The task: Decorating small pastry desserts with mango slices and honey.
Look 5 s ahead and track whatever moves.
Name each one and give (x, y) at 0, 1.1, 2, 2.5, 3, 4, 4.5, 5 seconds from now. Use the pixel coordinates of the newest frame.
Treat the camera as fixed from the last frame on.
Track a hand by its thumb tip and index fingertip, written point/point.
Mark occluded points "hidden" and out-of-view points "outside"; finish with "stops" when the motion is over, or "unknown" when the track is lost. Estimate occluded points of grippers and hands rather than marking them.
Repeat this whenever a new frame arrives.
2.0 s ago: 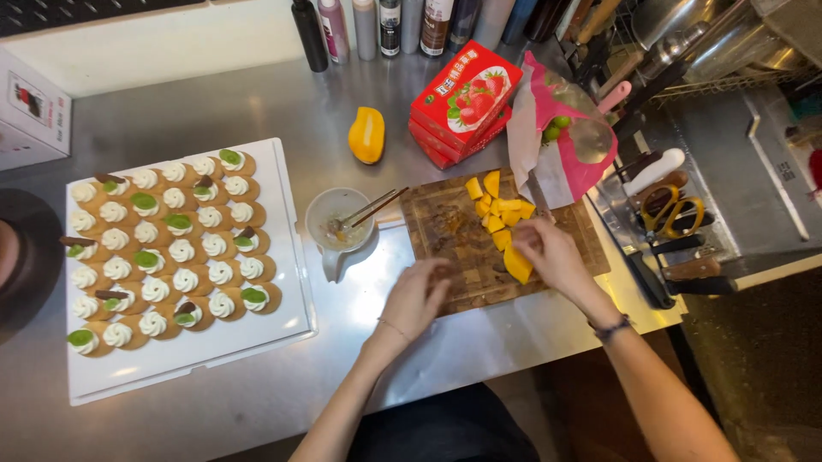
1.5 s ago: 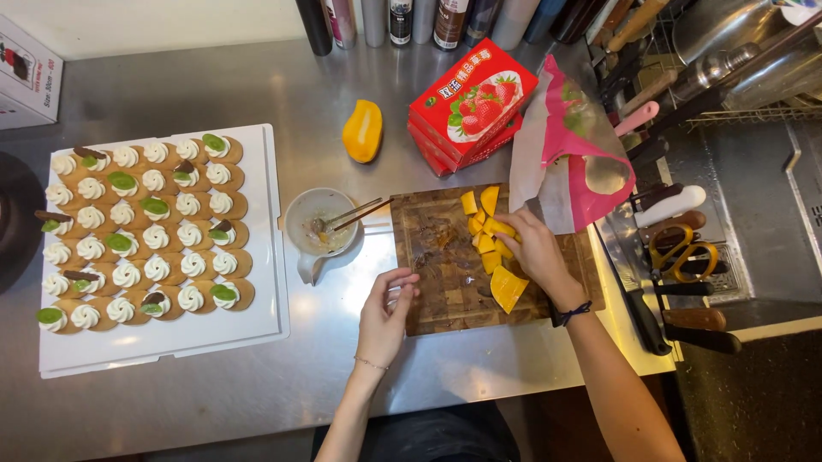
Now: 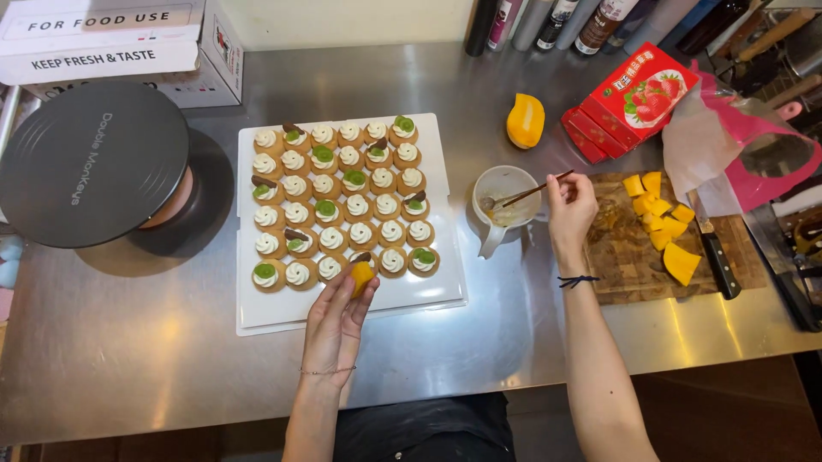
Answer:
thin wooden-handled brush: (529, 193) (510, 271) (462, 258) (452, 260) (463, 280) (533, 228) (547, 216) (547, 216)
mango cube: (362, 273) (388, 275) (365, 279) (350, 260) (349, 247) (343, 257) (263, 160) (256, 115)
left hand: (350, 282)/(359, 267) (376, 273)/(397, 258) (381, 291)/(374, 260) (358, 274)/(358, 245) (338, 265)/(346, 240) (328, 264)/(339, 246) (258, 170)/(257, 150) (249, 118)/(241, 108)
right hand: (551, 177)/(559, 180) (556, 272)/(530, 264) (472, 241)/(465, 250) (459, 249)/(459, 249) (471, 287)/(476, 269) (537, 221)/(537, 223) (270, 165)/(260, 144) (255, 116)/(250, 106)

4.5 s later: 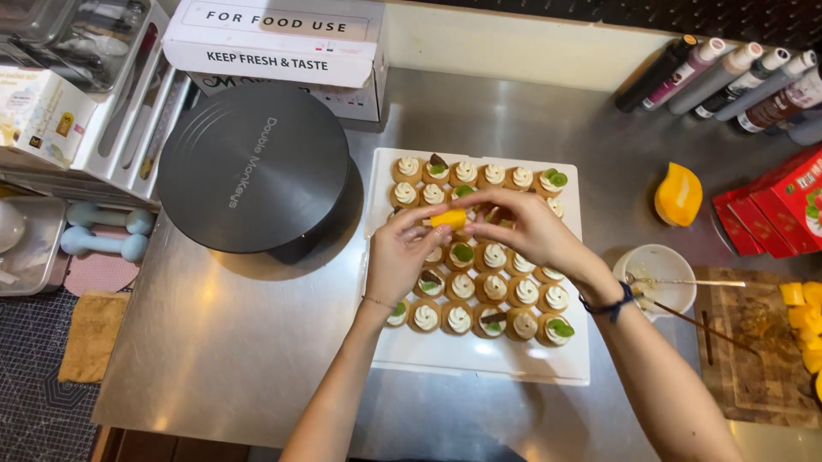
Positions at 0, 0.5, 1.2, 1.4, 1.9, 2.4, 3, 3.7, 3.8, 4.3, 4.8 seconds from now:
thin wooden-handled brush: (694, 322) (694, 322) (694, 322) (694, 322) (694, 322) (694, 322) (694, 322) (694, 322) (694, 322) (694, 322) (736, 312)
mango cube: (448, 219) (412, 152) (409, 165) (404, 162) (413, 162) stops
mango cube: (813, 361) (813, 361) (813, 361) (813, 361) (813, 361) (813, 361) (819, 355) outside outside (734, 406) (620, 395)
left hand: (446, 232)/(445, 208) (404, 150)/(399, 138) (396, 158)/(394, 151) (391, 157)/(389, 149) (517, 293)/(541, 315) (739, 389)/(746, 395) outside outside outside outside (730, 438)/(706, 404)
right hand: (468, 234)/(457, 206) (413, 151)/(409, 138) (413, 155)/(409, 145) (405, 144)/(403, 123) (731, 359)/(735, 347) outside outside outside outside outside (787, 314)/(769, 311)

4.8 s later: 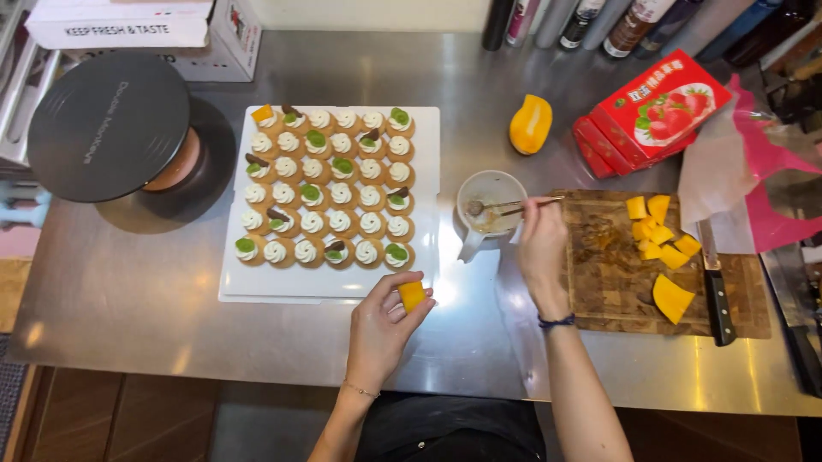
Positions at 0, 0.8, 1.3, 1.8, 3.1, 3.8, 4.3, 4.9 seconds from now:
thin wooden-handled brush: (514, 212) (422, 267) (306, 288) (314, 289) (514, 231) stops
mango cube: (412, 295) (372, 297) (312, 290) (287, 286) (310, 270) (299, 198) (283, 128) (288, 138)
left hand: (430, 302)/(421, 278) (364, 312)/(364, 281) (290, 310)/(297, 276) (252, 312)/(263, 263) (274, 280)/(285, 241) (251, 218)/(240, 174) (170, 203)/(159, 184) (175, 198)/(167, 181)
right hand: (532, 203)/(529, 204) (447, 247)/(438, 254) (281, 281)/(300, 284) (305, 287)/(320, 283) (500, 236)/(504, 250) (265, 196)/(271, 176) (258, 124)/(256, 114) (264, 132)/(259, 121)

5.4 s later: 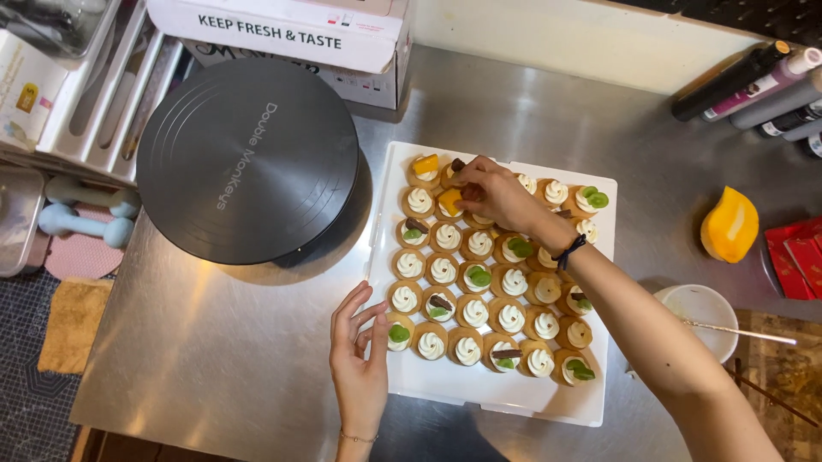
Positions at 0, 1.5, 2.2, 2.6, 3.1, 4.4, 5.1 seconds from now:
thin wooden-handled brush: (768, 395) (768, 395) (768, 395) (768, 395) outside (735, 364) (735, 331)
mango cube: hidden outside outside outside outside outside (528, 389)
left hand: (386, 318)/(369, 291) outside outside outside outside outside/(654, 438) (534, 424)/(538, 343)
right hand: (461, 209)/(451, 191) outside outside (750, 451)/(758, 429) outside (744, 374)/(746, 387) (544, 421)/(531, 395)

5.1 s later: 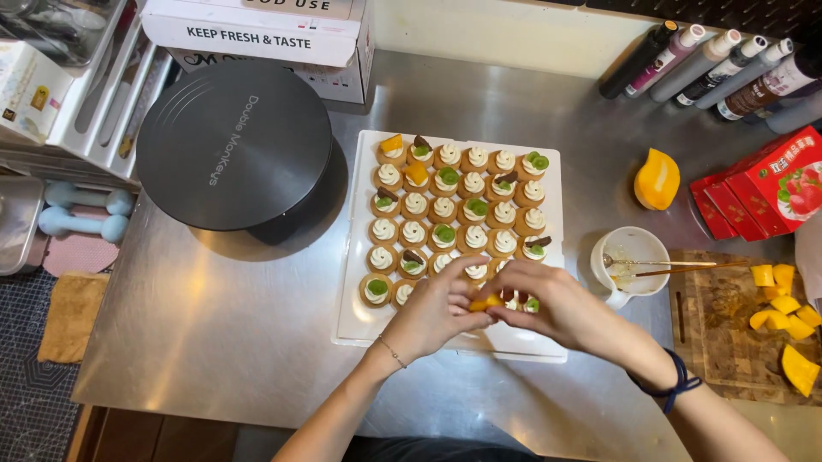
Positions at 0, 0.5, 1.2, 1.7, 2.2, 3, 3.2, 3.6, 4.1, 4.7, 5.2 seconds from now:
thin wooden-handled brush: (652, 273) (652, 273) (652, 273) (652, 273) (652, 273) (652, 273) (652, 273) (652, 273) (652, 273) (672, 283) (716, 369)
mango cube: (485, 303) (483, 154) (476, 152) stops
mango cube: (758, 291) (758, 291) (758, 291) (758, 291) (758, 291) (766, 289) (768, 288) (788, 293) (743, 360) (627, 336) (594, 321)
left hand: (491, 328)/(492, 265) (417, 268)/(397, 231) (413, 272)/(406, 250) (532, 316)/(529, 290) (757, 400)/(746, 373) (799, 380)/(781, 357) (784, 379)/(773, 359) (789, 376)/(778, 359) (780, 358)/(785, 353) (661, 349)/(661, 335) (609, 329)/(615, 313)
right hand: (497, 318)/(485, 299) (487, 151)/(494, 143) (489, 144)/(494, 128) (816, 365)/(806, 354) outside (803, 297)/(818, 290) (813, 294)/(811, 286) (821, 301)/outside outside (721, 288)/(702, 290) (795, 386)/(760, 376)

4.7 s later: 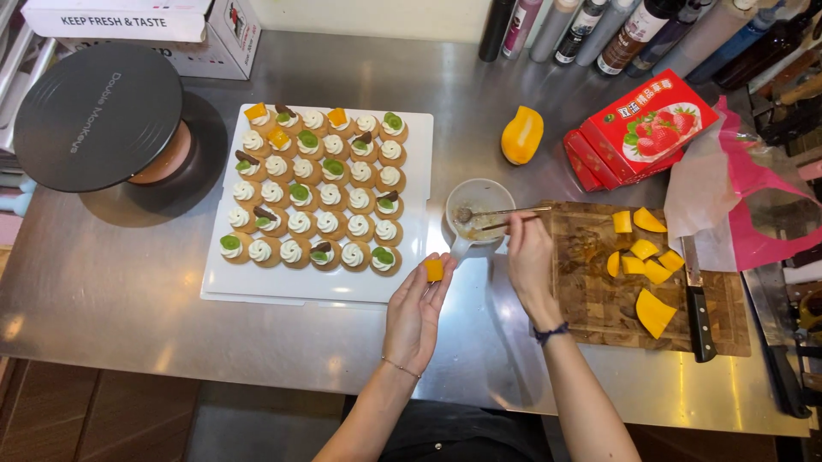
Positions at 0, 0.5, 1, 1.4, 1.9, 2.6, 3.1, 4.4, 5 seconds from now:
thin wooden-handled brush: (503, 225) (457, 281) (439, 291) (506, 243) (524, 207) stops
mango cube: (434, 269) (388, 253) (370, 248) (374, 249) (379, 232) (374, 129) (378, 136) (398, 135) (398, 135)
left hand: (420, 268)/(439, 261) (368, 251)/(394, 241) (359, 245)/(378, 228) (363, 245)/(377, 232) (365, 231)/(373, 216) (318, 208)/(323, 194) (322, 218)/(323, 205) (480, 309)/(484, 294) (492, 297)/(494, 281)
right hand: (515, 219)/(508, 224) (461, 276)/(455, 275) (434, 299)/(434, 290) (509, 251)/(498, 248) (382, 234)/(389, 210) (373, 134)/(375, 119) (378, 141)/(376, 129) (636, 265)/(641, 245) (635, 252)/(644, 233)

